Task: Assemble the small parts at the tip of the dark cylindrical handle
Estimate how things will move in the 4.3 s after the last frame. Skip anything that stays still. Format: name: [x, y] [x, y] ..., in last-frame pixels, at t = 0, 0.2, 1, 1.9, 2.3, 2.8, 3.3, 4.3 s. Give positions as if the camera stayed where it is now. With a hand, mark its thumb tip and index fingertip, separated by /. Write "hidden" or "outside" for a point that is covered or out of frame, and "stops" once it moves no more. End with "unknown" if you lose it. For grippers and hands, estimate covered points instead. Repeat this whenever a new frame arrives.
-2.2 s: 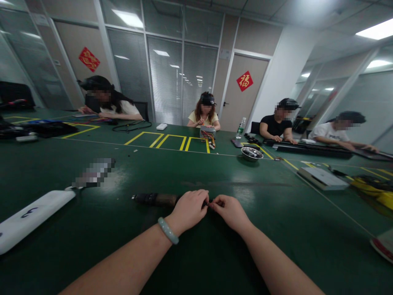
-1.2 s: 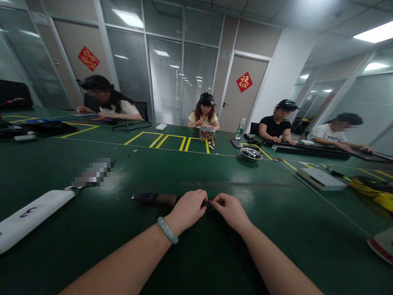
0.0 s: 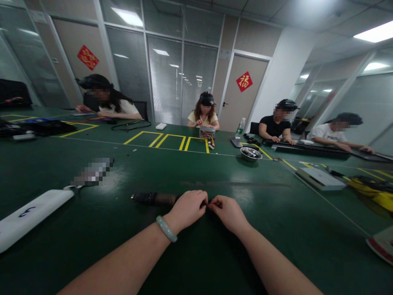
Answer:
dark cylindrical corded tool handle: [172, 200] [172, 200] [171, 200] [168, 201] [216, 194] [254, 198] [302, 204] [311, 208]
left hand: [205, 206]/[206, 205] [206, 207]/[206, 206] [205, 206]/[206, 206] [205, 207]/[216, 196] [206, 209]/[218, 201] [210, 214]/[213, 196] [210, 212]/[209, 195] [204, 220]/[211, 196]
right hand: [212, 206]/[211, 208] [212, 205]/[211, 207] [210, 205]/[211, 207] [212, 204]/[208, 200] [251, 194]/[252, 196] unknown

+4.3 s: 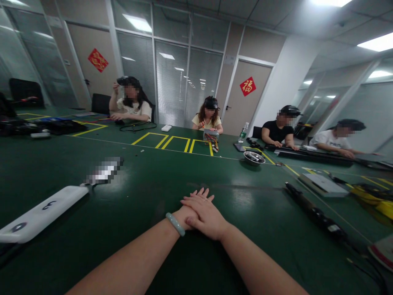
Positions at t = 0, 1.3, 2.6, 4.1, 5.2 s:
dark cylindrical corded tool handle: [313, 211] [317, 212] [180, 203] [189, 197] [193, 198]
left hand: [208, 221]/[216, 198] [214, 214]/[214, 197] [211, 202]/[219, 190] [210, 203]/[209, 198] [212, 204]/[213, 201]
right hand: [187, 221]/[183, 202] [315, 215]/[344, 216] [204, 204]/[198, 194] [222, 204]/[221, 205] [218, 204]/[218, 204]

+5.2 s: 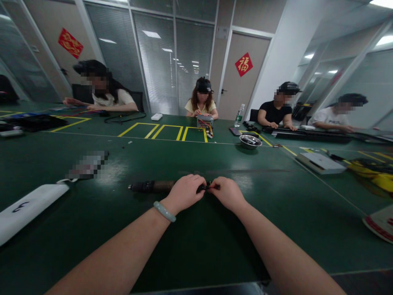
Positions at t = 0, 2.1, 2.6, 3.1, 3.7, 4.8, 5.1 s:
small metal part: hidden hidden hidden hidden [208, 189] [226, 168] [209, 186]

